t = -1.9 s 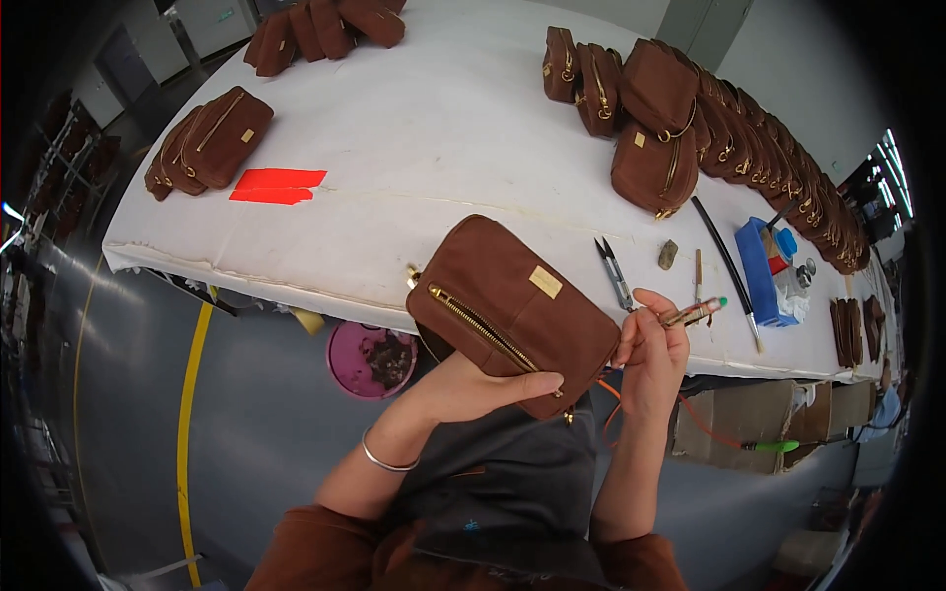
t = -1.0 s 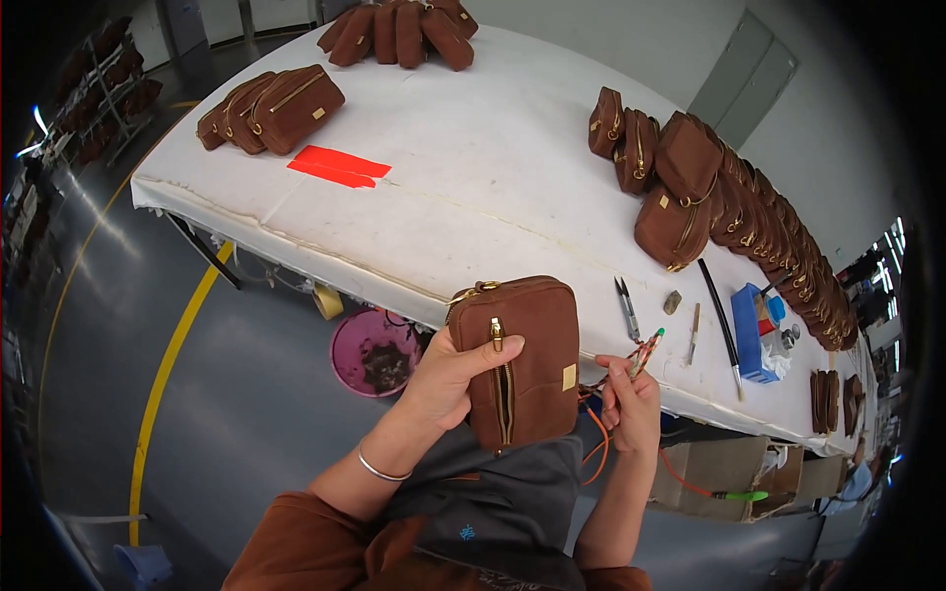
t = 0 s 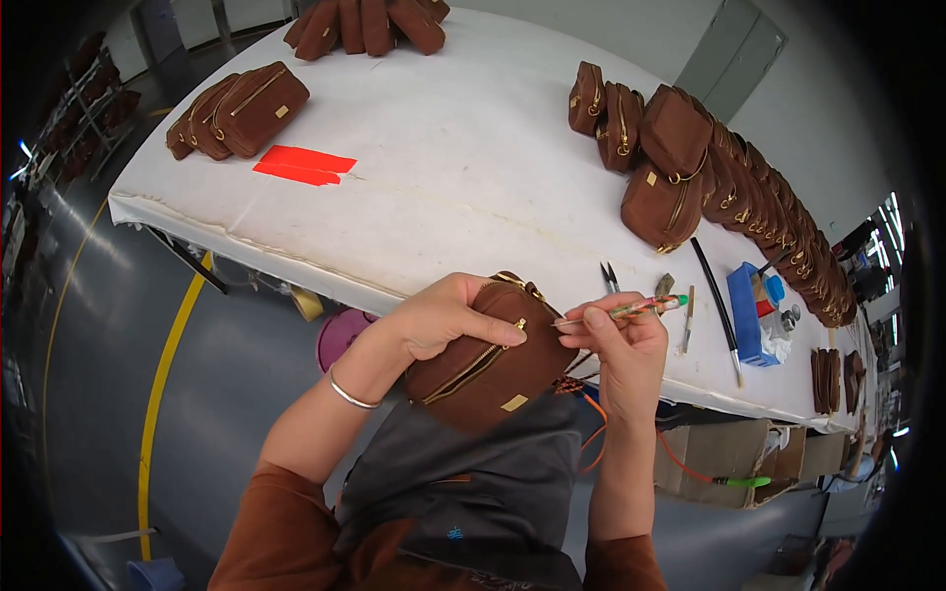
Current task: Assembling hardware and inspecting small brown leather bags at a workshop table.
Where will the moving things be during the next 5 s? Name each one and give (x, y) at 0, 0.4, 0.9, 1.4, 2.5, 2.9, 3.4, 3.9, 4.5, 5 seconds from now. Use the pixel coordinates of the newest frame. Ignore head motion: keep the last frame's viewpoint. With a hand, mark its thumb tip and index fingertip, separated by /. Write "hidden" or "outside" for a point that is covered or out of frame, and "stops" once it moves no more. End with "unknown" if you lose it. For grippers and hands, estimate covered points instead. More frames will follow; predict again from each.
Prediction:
corded thread-burning pen with green tip: (636, 309) (609, 284) (601, 280) (602, 281) (589, 354) (610, 335) (604, 340) (642, 271) (626, 261) (626, 261)
left hand: (520, 337)/(533, 314) (517, 322)/(531, 304) (515, 322)/(529, 304) (516, 322)/(529, 304) (516, 315)/(529, 300) (516, 316)/(530, 299) (514, 317)/(529, 301) (515, 309)/(529, 297) (498, 289)/(505, 305) (458, 327)/(457, 339)
right hand: (593, 310)/(592, 302) (561, 286)/(558, 285) (550, 286)/(551, 283) (544, 285)/(544, 285) (539, 318)/(551, 310) (561, 306)/(571, 307) (551, 310)/(561, 308) (639, 282)/(643, 279) (548, 305)/(546, 295) (571, 294)/(561, 292)

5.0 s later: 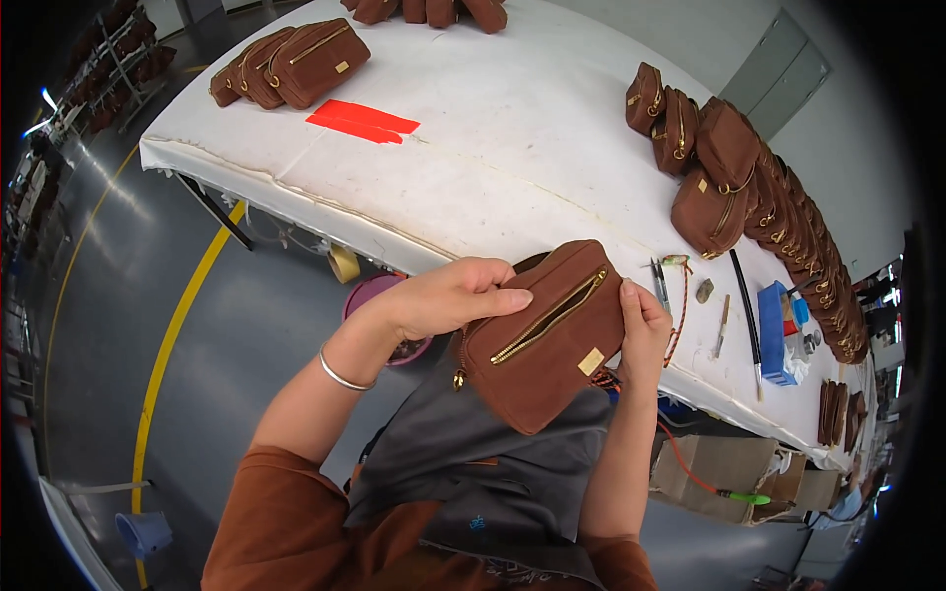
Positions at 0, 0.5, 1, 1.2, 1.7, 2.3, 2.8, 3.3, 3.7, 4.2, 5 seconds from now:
brown leather zip bag with gold hardware: (544, 335) (553, 327) (602, 248) (600, 246) (525, 238) (541, 245) (539, 220) (463, 88) (354, 61) stops
brown leather zip bag with gold hardware: (726, 143) (726, 143) (726, 143) (726, 143) (726, 143) (726, 143) (726, 143) (726, 143) (726, 143) (728, 151) (594, 173)
left hand: (528, 299)/(520, 312) (533, 267)/(538, 287) (582, 206)/(601, 203) (583, 232)/(593, 226) (430, 162)/(474, 161) (444, 185)/(491, 176) (474, 104)/(530, 121) (447, 115)/(435, 107) (307, 87)/(311, 78) (317, 61)/(298, 65) (519, 92)/(527, 61)
right hand: (627, 284)/(614, 281) (645, 289)/(639, 271) (619, 306)/(683, 248) (635, 302)/(693, 251) (615, 307)/(685, 259) (625, 288)/(632, 264) (620, 280)/(602, 267) (621, 294)/(604, 283) (613, 276)/(599, 267) (739, 170)/(742, 186) (657, 175)/(647, 163)

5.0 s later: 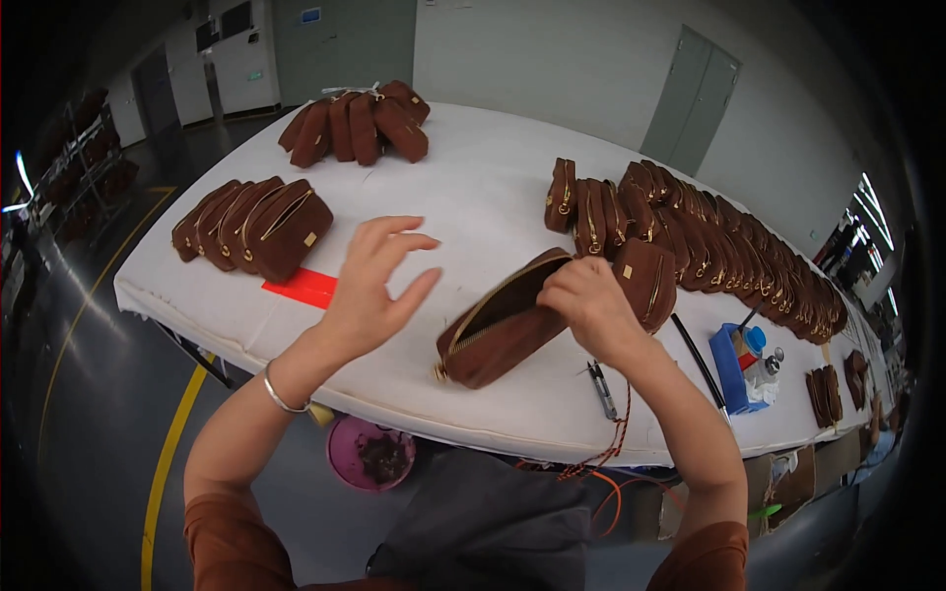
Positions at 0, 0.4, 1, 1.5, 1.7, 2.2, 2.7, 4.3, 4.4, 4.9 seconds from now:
brown leather zip bag with gold hardware: (506, 321) (499, 374) (498, 426) (493, 425) (492, 423) (498, 418) (496, 388) (522, 416) (520, 414) (515, 411)
left hand: (424, 272)/(424, 243) (446, 384)/(443, 366) (433, 426)/(443, 384) (439, 443)/(454, 382) (444, 443)/(458, 378) (459, 447)/(458, 376) (463, 420)/(469, 417) (477, 433)/(471, 420) (471, 436)/(464, 421) (525, 464)/(527, 429)
right hand: (564, 302)/(552, 296) (554, 386)/(536, 376) (487, 473)/(476, 412) (457, 423)/(454, 407) (461, 424)/(455, 408) (468, 408)/(468, 397) (658, 425)/(660, 418) (561, 437)/(566, 417) (558, 436)/(564, 416) (550, 446)/(589, 402)

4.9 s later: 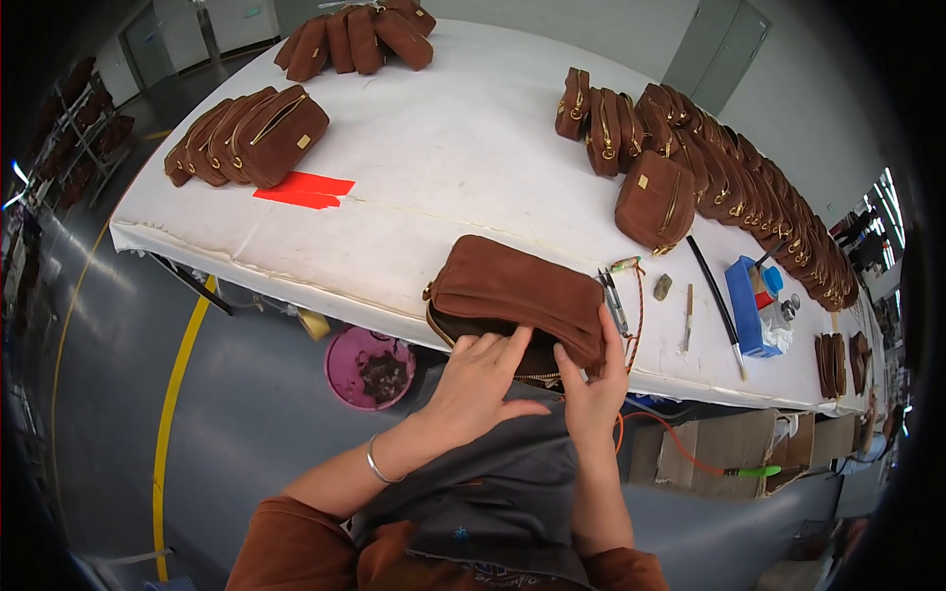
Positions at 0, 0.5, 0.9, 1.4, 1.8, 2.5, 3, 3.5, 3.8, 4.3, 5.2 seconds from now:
brown leather zip bag with gold hardware: (517, 306) (490, 323) (487, 343) (477, 343) (484, 346) (478, 347) (483, 350) (497, 329) (518, 334) (519, 342) (523, 343)
left hand: (527, 374)/(531, 332) (491, 292)/(497, 274) (482, 330)/(488, 305) (473, 329)/(409, 264) (471, 317)/(451, 279) (290, 296)/(285, 293) (472, 309)/(456, 265) (466, 285)/(457, 264) (490, 308)/(486, 295) (494, 317)/(481, 315) (485, 320)/(477, 313)
right hand: (555, 355)/(599, 310) (522, 347)/(573, 279) (510, 354)/(536, 288) (522, 341)/(523, 293) (508, 340)/(509, 299) (511, 333)/(509, 300) (508, 341)/(502, 316) (498, 307)/(499, 295) (525, 282)/(522, 275) (513, 301)/(510, 292) (496, 323)/(504, 320)

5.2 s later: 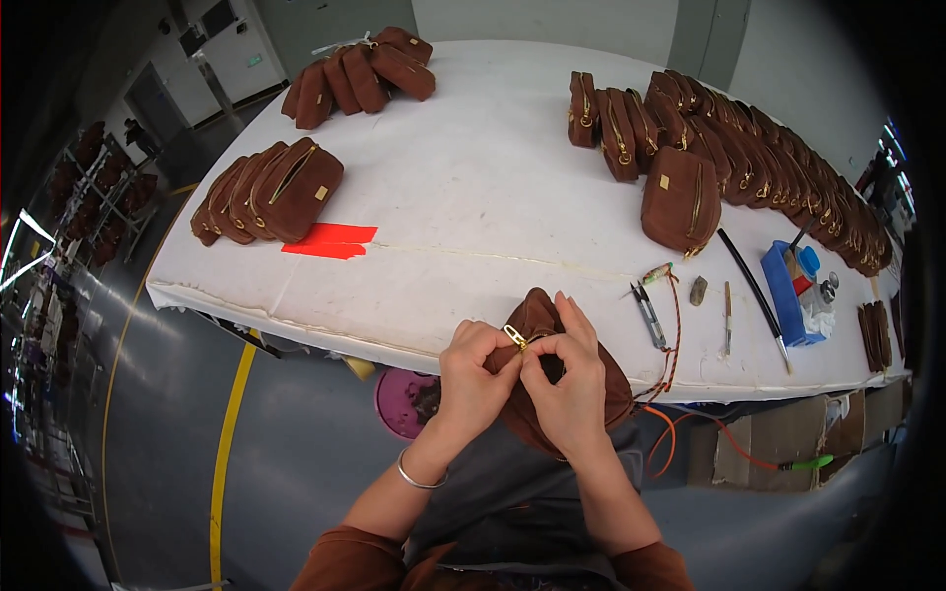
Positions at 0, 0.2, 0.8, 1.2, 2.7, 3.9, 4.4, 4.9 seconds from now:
brown leather zip bag with gold hardware: (559, 372) (557, 371) (545, 371) (558, 365) hidden (573, 314) stops
left hand: (520, 353)/(509, 348) (520, 354)/(511, 346) (513, 351)/(503, 334) (520, 322)/(511, 300) (483, 372)/(477, 357) (402, 376)/(397, 382) (470, 362)/(465, 354) (484, 357)/(483, 348)
right hand: (529, 357)/(537, 353) (533, 356)/(544, 354) (594, 373)/(603, 363) (726, 364)/(728, 365) unknown

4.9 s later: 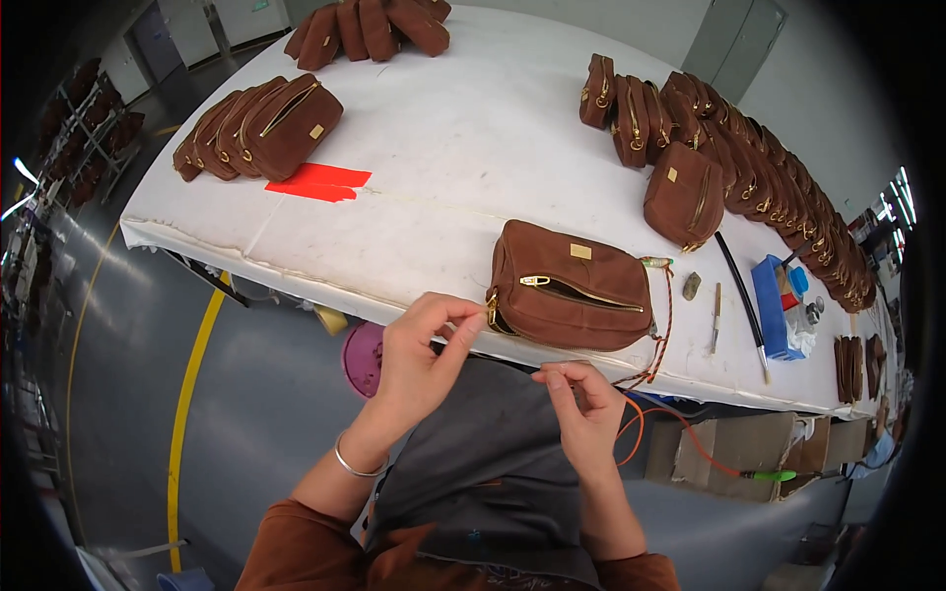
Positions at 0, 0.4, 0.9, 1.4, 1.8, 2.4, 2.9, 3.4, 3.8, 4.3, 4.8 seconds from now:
brown leather zip bag with gold hardware: (571, 287) (571, 287) (571, 287) (532, 279) (523, 253) (526, 254) (522, 254) (521, 253) (523, 253) (521, 256) (543, 252)
left hand: (475, 320)/(475, 312) (508, 380)/(512, 372) (378, 362)/(375, 359) (357, 347)/(360, 343) (367, 355)/(360, 357) (371, 342)/(373, 335) (357, 333)/(375, 330) (369, 343)/(373, 344) (364, 339)/(374, 340) (385, 341)/(386, 343) (387, 345)/(393, 348)
right hand: (551, 376)/(548, 369) (514, 396)/(512, 388) (557, 357)/(544, 348) (563, 304)/(547, 292) (580, 284)/(560, 286) (580, 287)/(561, 293) (578, 290)/(562, 298) (573, 294)/(561, 305) (571, 303)/(559, 308) (547, 302)/(548, 290) (615, 284)/(605, 271)

